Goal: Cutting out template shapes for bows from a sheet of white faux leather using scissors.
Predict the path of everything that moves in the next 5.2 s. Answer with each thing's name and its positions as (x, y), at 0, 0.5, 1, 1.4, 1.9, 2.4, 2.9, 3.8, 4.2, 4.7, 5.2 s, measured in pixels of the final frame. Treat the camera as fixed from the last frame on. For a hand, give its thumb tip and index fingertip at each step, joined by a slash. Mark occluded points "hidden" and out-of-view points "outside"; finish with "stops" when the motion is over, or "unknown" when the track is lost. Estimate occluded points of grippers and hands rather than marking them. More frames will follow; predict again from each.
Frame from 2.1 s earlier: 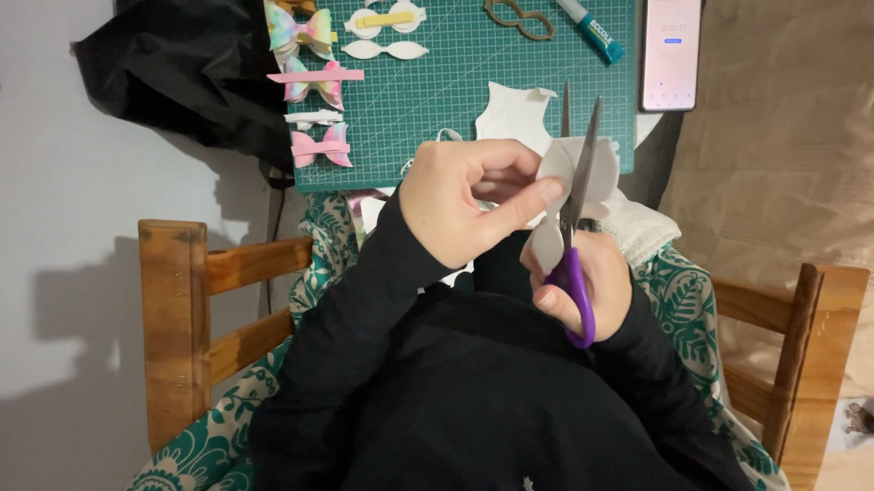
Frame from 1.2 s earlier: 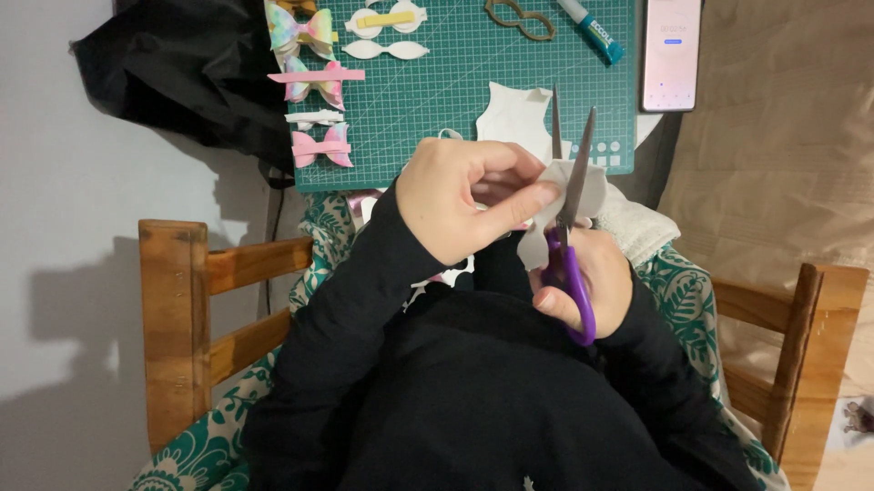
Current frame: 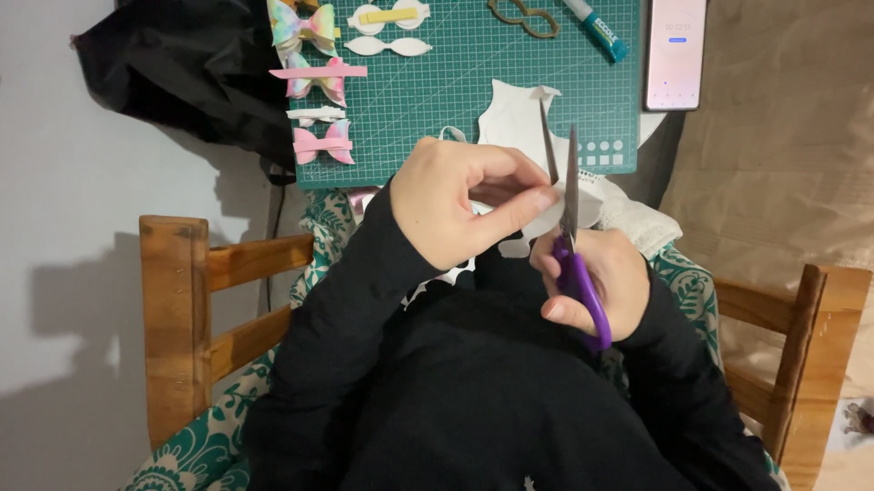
purple-handled scissors: (568, 243) (573, 246) (570, 241) (558, 235) (531, 192) (511, 159) (590, 184) (578, 91) outside outside outside
white faux leather bow piece with end tabs: (552, 215) (549, 216) (551, 214) (544, 220) (519, 180) (489, 131) (443, 70) (466, 86) (449, 56) outside outside
left hand: (547, 190)/(551, 192) (547, 190)/(549, 193) (548, 188)/(551, 191) (544, 187)/(545, 193) (520, 150)/(521, 153) (488, 112)/(489, 116) (449, 45)/(454, 42) (476, 77)/(467, 53) (462, 43)/(445, 15) outside outside
right hand: (536, 315)/(555, 283) (541, 309)/(566, 285) (538, 304)/(559, 285) (519, 292)/(536, 275) (499, 223)/(518, 239) (481, 173)/(500, 202) (569, 198)/(559, 218) (527, 120)/(540, 110) (464, 48)/(486, 32) outside outside

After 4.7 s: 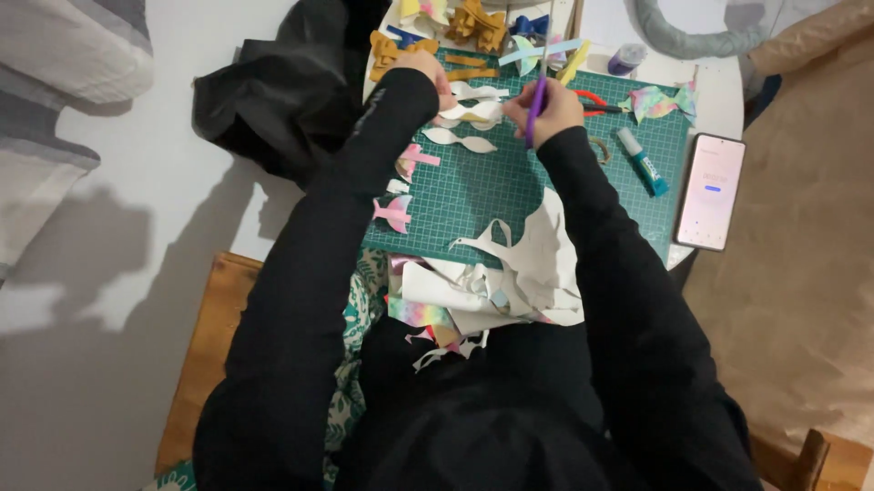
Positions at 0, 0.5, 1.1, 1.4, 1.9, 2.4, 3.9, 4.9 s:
purple-handled scissors: (541, 82) (528, 81) (688, 261) (655, 318) (657, 300) (655, 312) (573, 357) (577, 366)
white faux leather bow piece with end tabs: (478, 110) (474, 113) (469, 129) stops
white faux leather bow strip with pointed ends: hidden hidden (544, 265) (549, 280) (570, 289) (586, 274) (602, 271) (604, 272)
left hand: (453, 102)/(445, 102) (455, 97)/(438, 78) (584, 242)/(554, 223) (560, 284)/(541, 245) (566, 283)/(561, 264) (574, 292)/(572, 269) (572, 333)/(566, 327) (582, 334)/(578, 322)
right hand: (501, 105)/(520, 102) (499, 109)/(519, 101) (636, 260)/(647, 260) (610, 320)/(621, 322) (598, 304)/(627, 318) (578, 312)/(610, 330) (521, 416)/(534, 368) (527, 418)/(538, 380)

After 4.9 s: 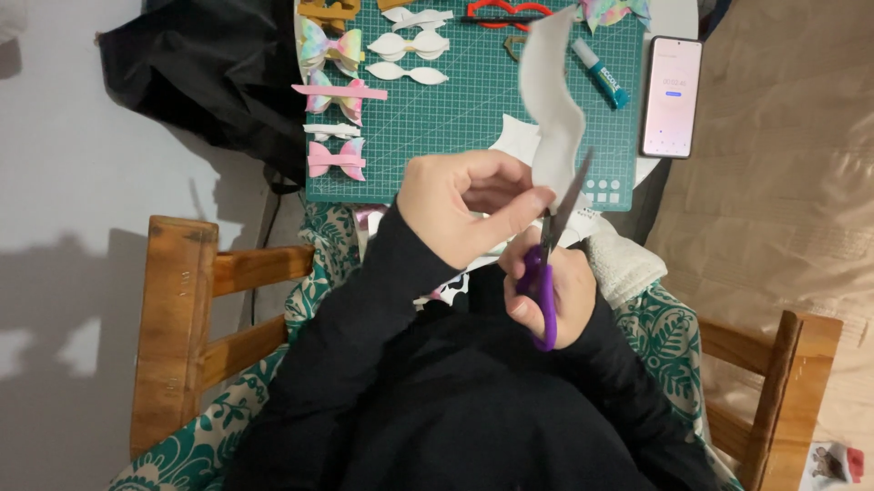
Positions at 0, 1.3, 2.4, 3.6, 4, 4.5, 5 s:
purple-handled scissors: (546, 251) (549, 257) (556, 258) (564, 255) stops
white faux leather bow strip with pointed ends: (553, 112) (539, 126) (549, 128) (573, 158) (569, 161) (574, 171) (578, 180)
left hand: (543, 199)/(539, 192) (544, 191)/(541, 189) (549, 197)/(547, 193) (554, 202)/(554, 200) stops
right hand: (503, 307)/(511, 276) (509, 300)/(515, 284) (509, 303)/(526, 290) (522, 313)/(533, 282) (523, 311)/(538, 289) (521, 316)/(534, 289) (525, 316)/(546, 291)

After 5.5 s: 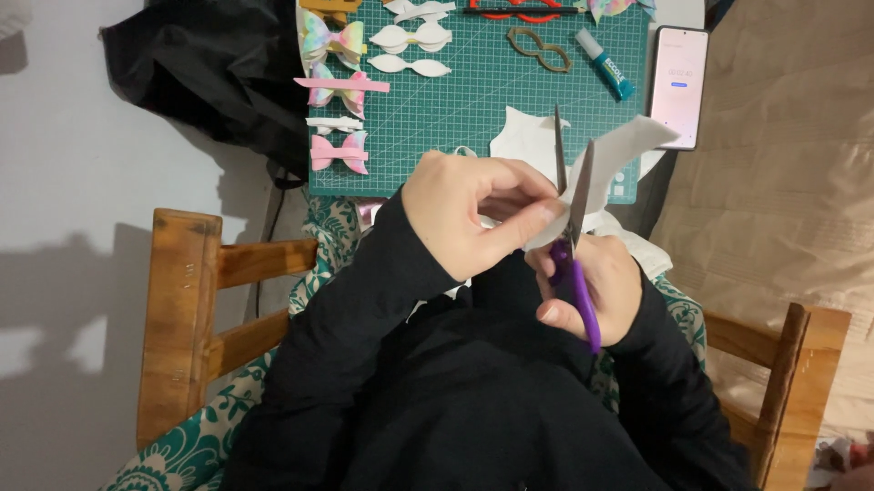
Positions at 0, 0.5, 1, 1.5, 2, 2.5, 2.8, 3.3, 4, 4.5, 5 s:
purple-handled scissors: (569, 248) (570, 245) (564, 243) (560, 239) (562, 238) (551, 222) (532, 219) (533, 221) (533, 226) (537, 235) (542, 240)
white faux leather bow strip with pointed ends: (590, 177) (591, 177) (577, 184) (571, 189) (574, 187) (555, 184) (535, 181) (533, 182) (533, 186) (536, 196) (545, 196)
left hand: (552, 202)/(559, 202) (554, 201)/(558, 199) (557, 196)/(560, 185) (553, 199)/(557, 188) (557, 193)/(561, 185) (358, 179)/(474, 109) (410, 163)/(496, 103) (345, 233)/(376, 201) (385, 220)/(396, 180) (536, 193)/(521, 180) (538, 187)/(521, 190)
right hand: (530, 313)/(548, 281) (533, 307)/(554, 283) (515, 299)/(529, 277) (515, 297)/(527, 270) (513, 283)/(528, 266) (507, 281)/(523, 267) (495, 282)/(513, 268) (495, 279)/(510, 266) (495, 288)/(509, 271) (498, 297)/(513, 285) (508, 298)/(511, 280)

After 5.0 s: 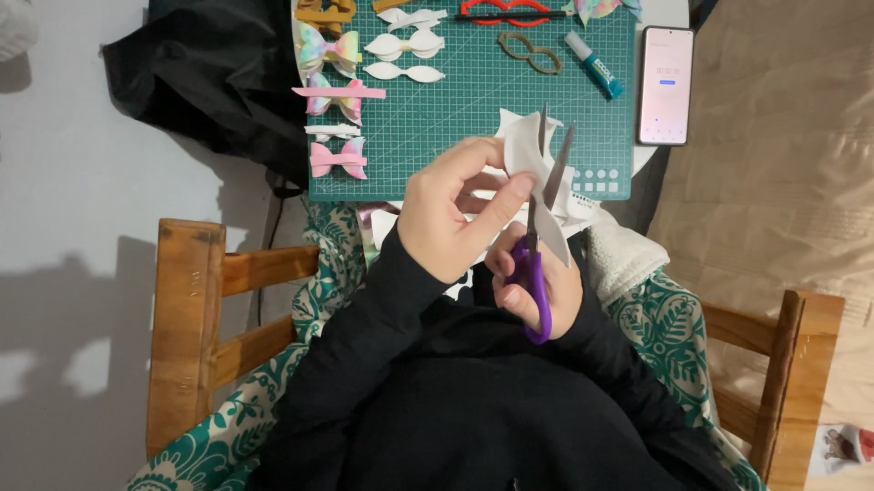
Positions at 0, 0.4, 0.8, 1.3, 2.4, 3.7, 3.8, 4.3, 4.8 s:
purple-handled scissors: (535, 235) (538, 236) (540, 238) (543, 237) stops
white faux leather bow strip with pointed ends: (535, 191) (537, 194) (535, 195) (536, 199) (543, 207) (527, 220) stops
left hand: (527, 182)/(512, 186) (531, 189)/(525, 189) (529, 192)/(517, 195) (529, 198)/(523, 203) (537, 197)/(531, 205) (530, 198)/(527, 196) (532, 197)/(529, 196) (526, 201)/(529, 196) (525, 205)/(530, 202)
right hand: (503, 292)/(506, 276) (505, 297)/(510, 275) (505, 291)/(516, 286) (509, 298)/(517, 275) (515, 298)/(524, 276) (513, 299)/(523, 286) (516, 296)/(529, 295) (517, 305)/(541, 291) (520, 303)/(535, 277)

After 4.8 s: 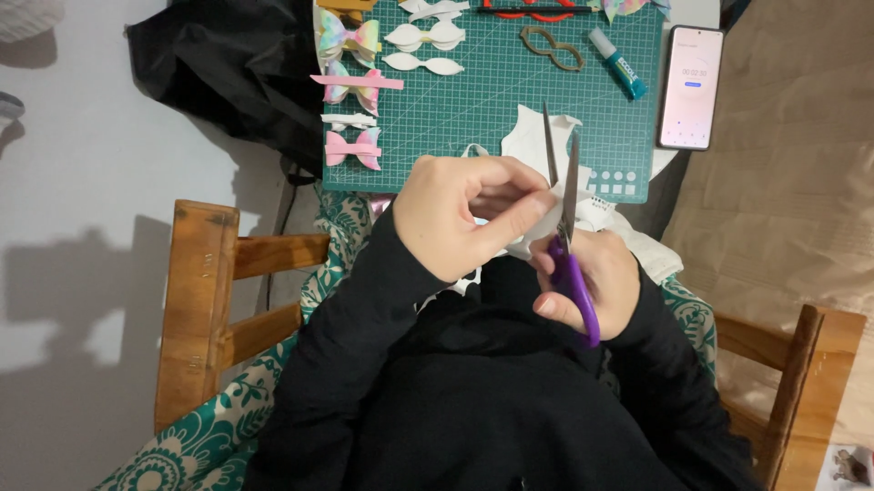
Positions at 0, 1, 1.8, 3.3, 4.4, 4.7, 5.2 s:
purple-handled scissors: (565, 240) (563, 236) (537, 181) outside outside (642, 118) (586, 156)
white faux leather bow strip with pointed ends: (546, 221) (545, 216) (529, 171) outside (441, 19) stops
left hand: (547, 202)/(551, 200) (544, 190)/(548, 189) (525, 138)/(527, 142) (443, 1)/(443, 20) outside (514, 107)/(503, 107) (523, 154)/(514, 156)
right hand: (534, 302)/(550, 276) (532, 295)/(549, 283) (505, 211)/(517, 221) outside (563, 20)/(591, 19) (593, 141)/(612, 134) (550, 180)/(569, 174)

